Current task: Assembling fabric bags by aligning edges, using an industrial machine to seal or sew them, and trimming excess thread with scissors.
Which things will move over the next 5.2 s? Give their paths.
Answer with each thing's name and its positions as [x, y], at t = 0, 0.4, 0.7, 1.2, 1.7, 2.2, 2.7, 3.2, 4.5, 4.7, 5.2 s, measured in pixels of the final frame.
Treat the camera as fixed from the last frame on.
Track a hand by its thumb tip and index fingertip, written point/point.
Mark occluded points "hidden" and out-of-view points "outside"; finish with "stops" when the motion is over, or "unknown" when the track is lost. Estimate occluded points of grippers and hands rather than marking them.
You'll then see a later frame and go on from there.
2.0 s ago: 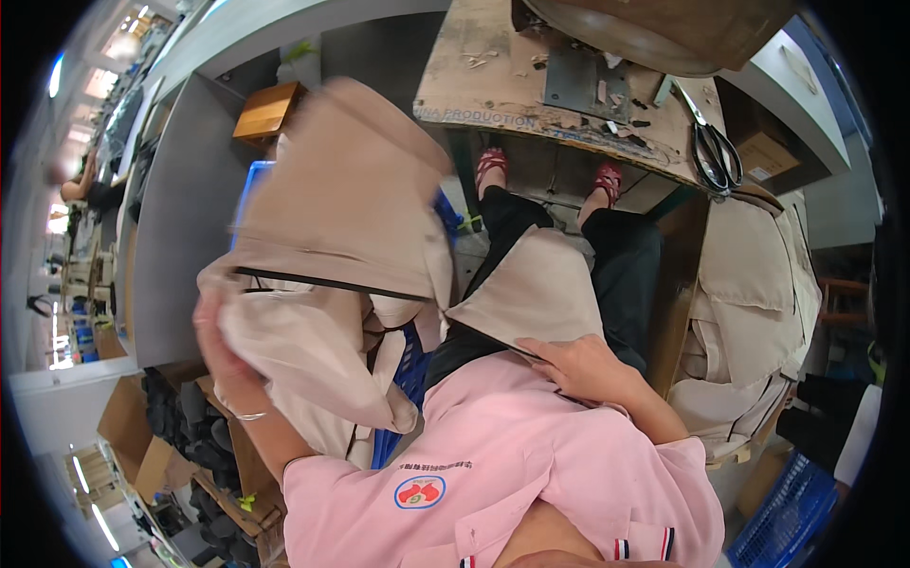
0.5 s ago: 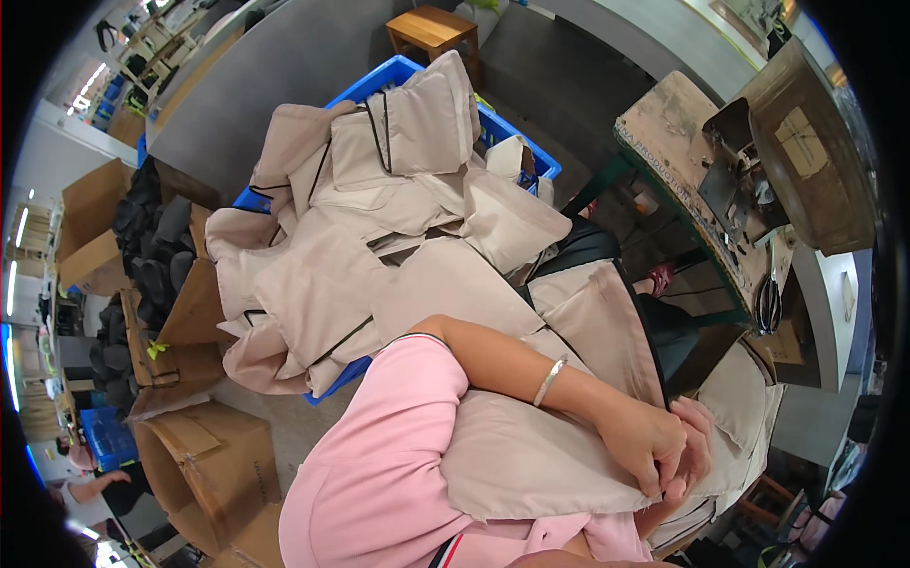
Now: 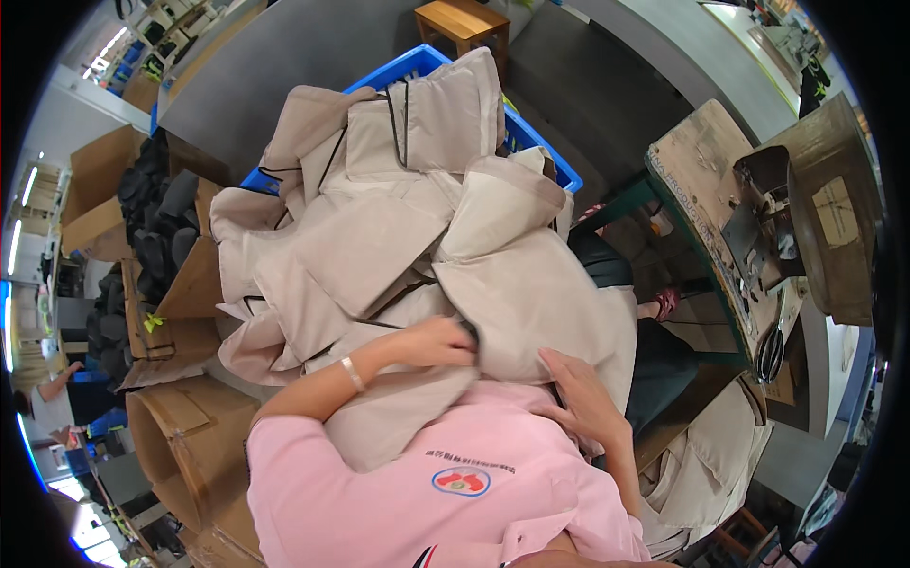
chain of joined beige fabric panels: [384, 248] [382, 253] [389, 239] [401, 231] [392, 226] [396, 236] [381, 242] [376, 248] [393, 239] [401, 232] [407, 220]
left hand: [469, 366]/[461, 359] [333, 345]/[326, 350] [372, 270]/[360, 277] [421, 169]/[409, 158] [437, 174]/[430, 184] [387, 126]/[381, 117] [374, 252]/[357, 253] [428, 189]/[414, 192] [407, 252]/[410, 239] [392, 245]/[396, 214] [334, 203]/[353, 183]
right hand: [536, 417]/[550, 355] [529, 381]/[527, 339] [531, 362]/[527, 337] [536, 346]/[529, 336] [534, 335]/[525, 327] [535, 334]/[526, 326] [535, 333]/[527, 326] [537, 330]/[529, 323] [471, 352]/[469, 335] [472, 359]/[467, 339] [477, 362]/[463, 341]

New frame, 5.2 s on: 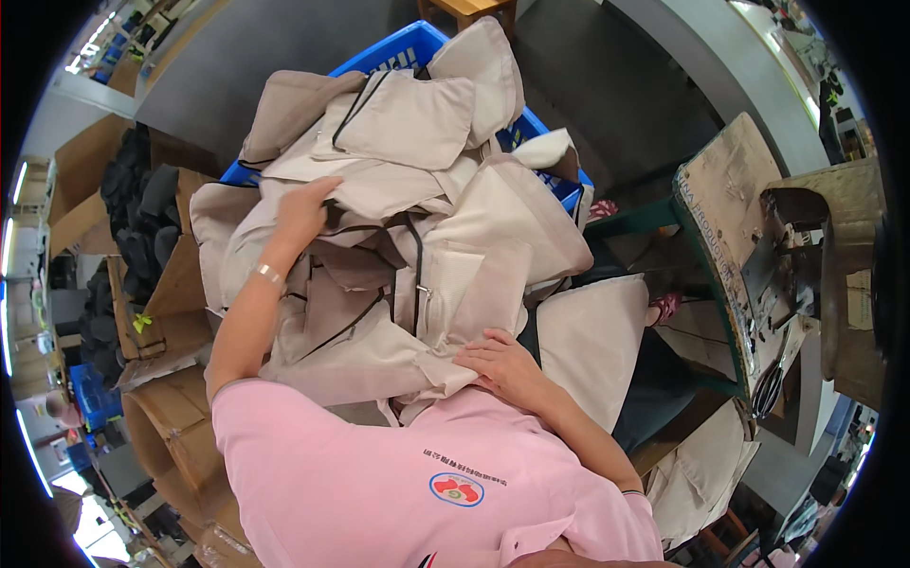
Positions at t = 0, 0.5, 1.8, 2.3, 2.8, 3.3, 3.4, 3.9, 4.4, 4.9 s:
chain of joined beige fabric panels: [398, 227] [360, 226] [391, 227] [444, 283] [471, 346] [574, 395] [608, 347] [621, 224] [608, 195] [609, 198]
beige fabric panel with black trim: hidden hidden hidden [237, 242] [472, 500] [663, 551] [658, 523] [702, 439] [719, 401] [719, 395]
beige fabric panel with black trim: hidden hidden hidden hidden hidden [594, 529] [609, 494] [665, 352] [685, 314] [681, 312]
left hand: [318, 205]/[338, 182] [146, 231]/[153, 178] [446, 201]/[432, 201] [180, 49]/[197, 60] [610, 490]/[588, 456] [691, 551]/[692, 531] [708, 501]/[712, 482] [748, 344]/[743, 332] [766, 291]/[768, 285] [764, 272]/[767, 265]
right hand: [471, 382]/[457, 360] [414, 345]/[388, 324] [493, 354]/[493, 331] [506, 359]/[505, 339] [625, 442]/[603, 367] [702, 557]/[711, 533] [714, 501]/[718, 486] [757, 367]/[758, 358] [777, 321]/[782, 303] [781, 321]/[785, 302]

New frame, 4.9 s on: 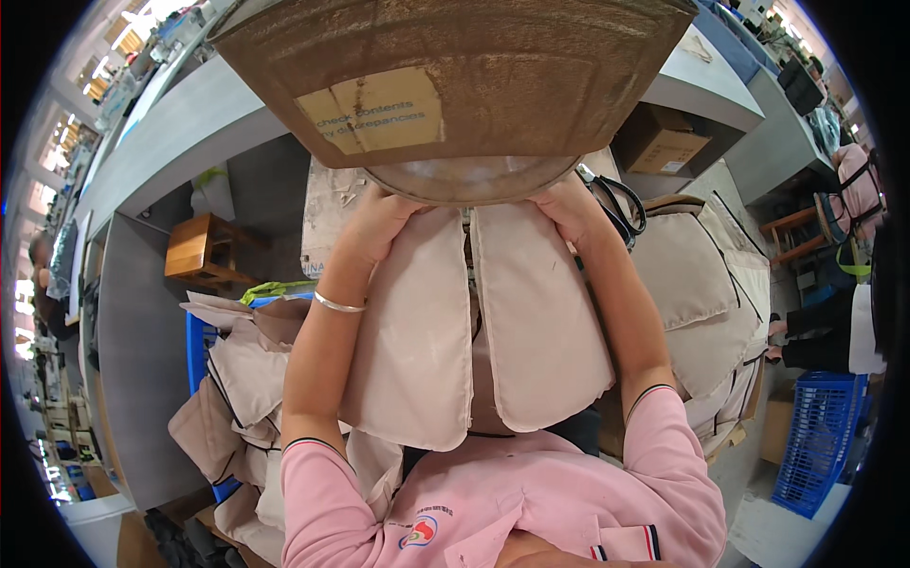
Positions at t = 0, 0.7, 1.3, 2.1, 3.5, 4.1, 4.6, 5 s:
chain of joined beige fabric panels: [249, 398] [266, 455] [282, 470] [243, 440] [282, 384] [343, 439] [278, 447] [283, 441]
beige fabric panel with black trim: [537, 315] [603, 411] hidden hidden hidden hidden hidden hidden
beige fabric panel with black trim: [412, 329] [497, 413] [623, 388] [570, 336] [629, 290] [710, 377] [724, 335] [724, 335]
beige fabric panel with black trim: hidden hidden [427, 478] [429, 392] [405, 390] [529, 406] [585, 387] [598, 369]
left hand: [435, 193]/[439, 177] [544, 275]/[535, 256] [475, 406]/[490, 405] [486, 283]/[489, 272] [401, 253]/[405, 252] [535, 281]/[528, 277] [502, 373]/[502, 362] [481, 403]/[490, 379]
right hand: [500, 188]/[490, 165] [556, 334]/[523, 302] [713, 325]/[712, 301] [540, 287]/[543, 263] [601, 227]/[609, 223] [749, 281]/[757, 264] [648, 314]/[639, 308] [681, 287]/[673, 281]

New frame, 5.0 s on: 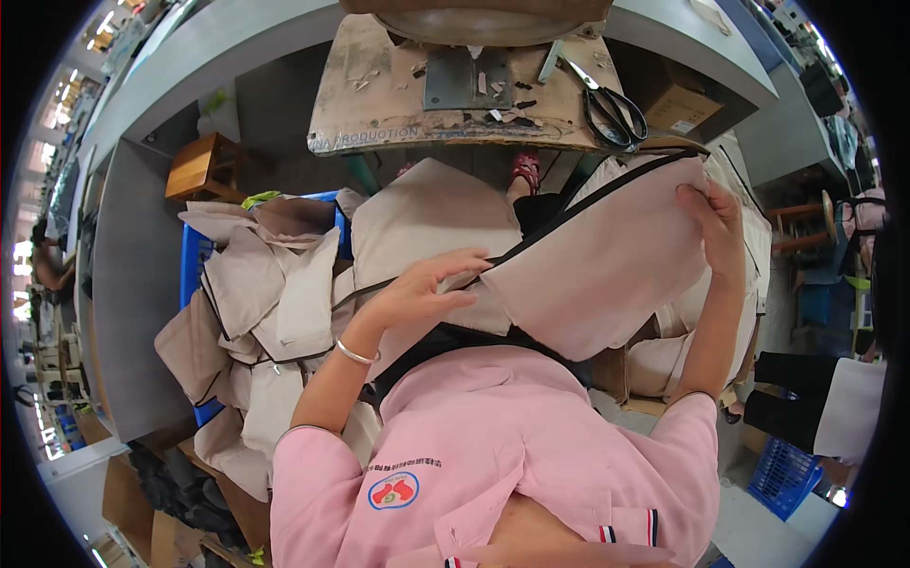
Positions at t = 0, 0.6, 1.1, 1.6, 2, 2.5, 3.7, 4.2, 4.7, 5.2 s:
chain of joined beige fabric panels: [263, 319] [280, 324] [292, 316] [254, 298] [225, 271] [228, 248] [223, 297] [232, 326] [252, 359] [242, 270]
beige fabric panel with black trim: [597, 263] [617, 342] [601, 387] [611, 225] [599, 128] [569, 95] [724, 287] [721, 252] stops
beige fabric panel with black trim: hidden [440, 305] [444, 338] [436, 291] [434, 201] [436, 174] [441, 250] [448, 290] [521, 319] [608, 248]
beige fabric panel with black trim: hidden hidden hidden hidden hidden hidden hidden hidden [367, 316] [464, 246]
left hand: [475, 291]/[485, 268] [551, 252]/[560, 244] [568, 361]/[549, 358] [502, 244]/[503, 230] [470, 122]/[473, 117] [455, 90]/[461, 78] [517, 171]/[503, 159] [550, 208]/[544, 191] [464, 287]/[471, 255] [518, 178]/[524, 160]
right hand: [682, 193]/[674, 188] [675, 330]/[665, 314] [591, 344]/[603, 311] [565, 235]/[553, 220] [549, 115]/[537, 107] [533, 77]/[534, 80] [769, 199]/[767, 189] [446, 249]/[440, 237] [541, 286]/[546, 269] [614, 174]/[619, 160]

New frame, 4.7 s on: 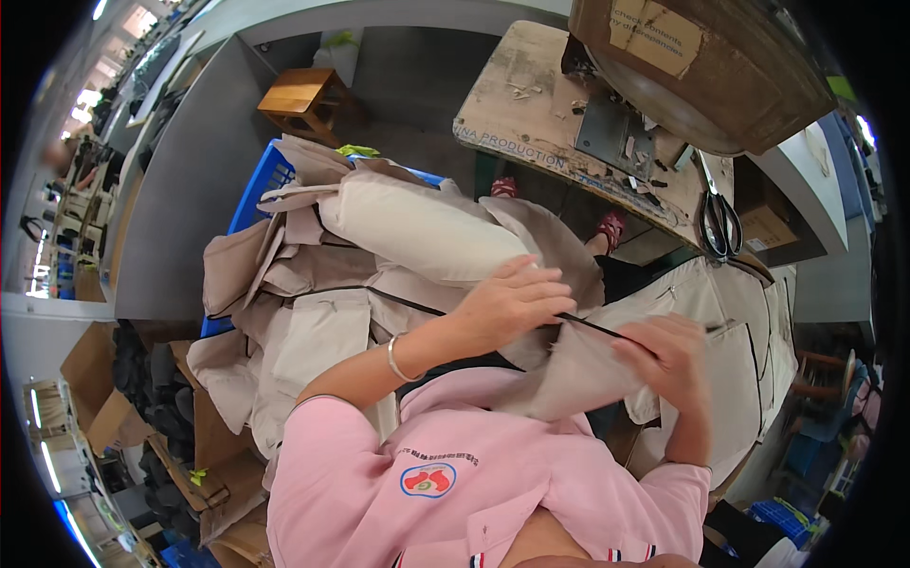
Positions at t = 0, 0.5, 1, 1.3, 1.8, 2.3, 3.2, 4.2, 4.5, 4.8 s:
chain of joined beige fabric panels: [313, 305] [366, 221] [368, 211] [379, 199] [356, 210] [358, 258] hidden hidden [418, 266] [365, 224]
beige fabric panel with black trim: [583, 369] [671, 342] [662, 241] [661, 242] [693, 251] [730, 414] [721, 421] stops
beige fabric panel with black trim: [448, 312] [683, 267] [654, 153] [671, 140] [592, 138] [599, 203] [641, 528] [717, 544] [780, 434] [733, 262]
beige fabric panel with black trim: hidden hidden hidden hidden hidden hidden hidden [556, 395] [560, 329] [563, 234]
left hand: [547, 322]/[568, 297] [640, 250]/[651, 237] [615, 143]/[611, 142] [617, 126]/[618, 121] [557, 67]/[562, 68] [528, 154]/[533, 153] [560, 398]/[557, 401] [610, 375]/[611, 373] [626, 277]/[628, 273] [622, 168]/[620, 173]
right hand: [620, 349]/[629, 336] [712, 279]/[719, 269] [682, 171]/[682, 161] [684, 168]/[682, 155] [730, 195]/[731, 188] [786, 344]/[797, 333] [557, 401]/[570, 379] [625, 405]/[635, 381] [655, 311]/[665, 299] [652, 196]/[656, 184]

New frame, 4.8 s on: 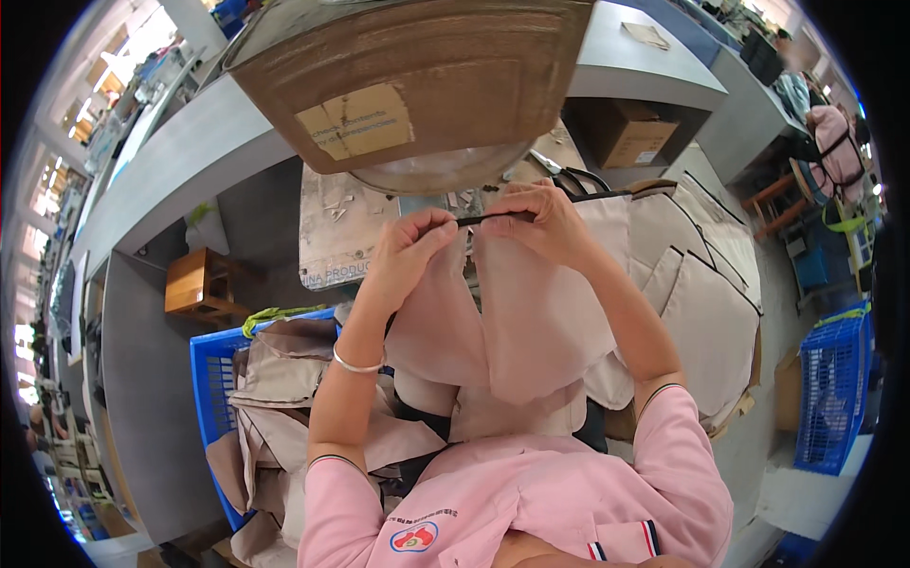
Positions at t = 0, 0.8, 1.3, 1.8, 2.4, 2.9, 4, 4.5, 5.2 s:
chain of joined beige fabric panels: [277, 412] [279, 401] [381, 418] [315, 447] [320, 470] [297, 484] [276, 437] [270, 419] [298, 402]
beige fabric panel with black trim: [547, 305] [529, 272] [557, 268] [735, 315] [713, 325] stops
beige fabric panel with black trim: [434, 319] [425, 301] [397, 299] [479, 362] [528, 405] [573, 407] [553, 297] [538, 264] [620, 279]
beige fabric panel with black trim: hidden hidden hidden hidden hidden [401, 481] [431, 356] [429, 331] [432, 376]
left hand: [449, 227]/[453, 229] [417, 199]/[421, 185] [331, 193]/[335, 181] [467, 284]/[477, 271] [542, 331]/[547, 311] [442, 415]/[443, 409] [444, 250]/[445, 243] [428, 207]/[431, 196] [407, 271]/[411, 266]
right hand: [491, 232]/[490, 216] [470, 183]/[465, 165] [519, 167]/[513, 161] [740, 209]/[743, 207] [554, 349]/[533, 330] [642, 322]/[629, 311] [501, 229]/[500, 217] [485, 185]/[473, 162] [618, 193]/[618, 186]

